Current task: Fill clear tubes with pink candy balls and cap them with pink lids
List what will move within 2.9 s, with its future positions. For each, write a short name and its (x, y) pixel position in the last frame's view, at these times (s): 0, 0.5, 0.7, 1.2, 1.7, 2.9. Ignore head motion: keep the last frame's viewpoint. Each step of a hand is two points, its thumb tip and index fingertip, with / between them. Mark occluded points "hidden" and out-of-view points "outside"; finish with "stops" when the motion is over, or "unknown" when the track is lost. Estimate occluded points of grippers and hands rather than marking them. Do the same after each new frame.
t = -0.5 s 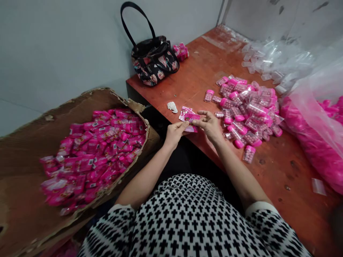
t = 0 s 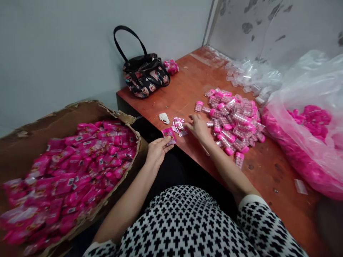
clear candy tube with pink lid: (199, 106) (194, 105) (186, 118) (183, 148) (185, 149) (187, 148)
pink printed label sleeve: (169, 136) (165, 133) (163, 133) (171, 132) (179, 132) (184, 134)
left hand: (172, 136)/(171, 138) (166, 132)/(165, 134) (163, 131)/(164, 133) (172, 131)/(173, 134) (181, 134)/(180, 136) (189, 142)/(188, 146)
right hand: (186, 122)/(189, 117) (194, 105)/(200, 105) (187, 119)/(190, 121) (184, 149)/(186, 147) (186, 148)/(187, 147) (187, 147)/(190, 145)

